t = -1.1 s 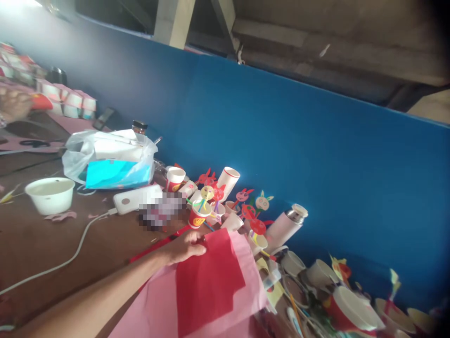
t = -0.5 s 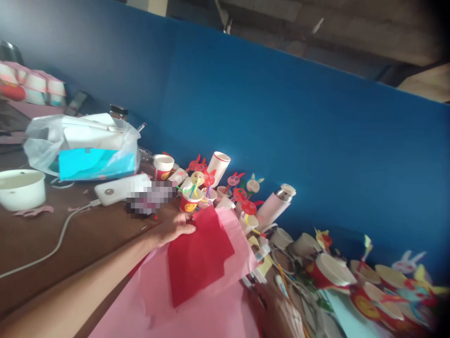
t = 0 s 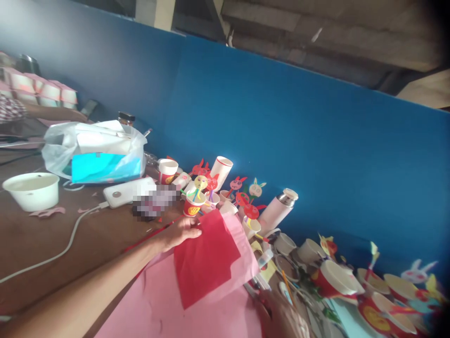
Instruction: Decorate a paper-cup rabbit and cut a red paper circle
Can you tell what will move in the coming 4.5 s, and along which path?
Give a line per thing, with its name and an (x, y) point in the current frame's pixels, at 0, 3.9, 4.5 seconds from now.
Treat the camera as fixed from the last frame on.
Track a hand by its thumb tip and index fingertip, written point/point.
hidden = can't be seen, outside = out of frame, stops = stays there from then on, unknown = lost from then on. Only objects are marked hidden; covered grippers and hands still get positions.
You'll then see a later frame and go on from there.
red paper sheet: (205, 257) (216, 288) (202, 296)
large pink paper sheet: (184, 293) (168, 333) (168, 333)
left hand: (203, 233)/(205, 231) (202, 252)/(211, 253) (197, 291)/(202, 279)
right hand: (259, 296)/(255, 296) (247, 283)/(246, 291) (235, 299)/(235, 286)

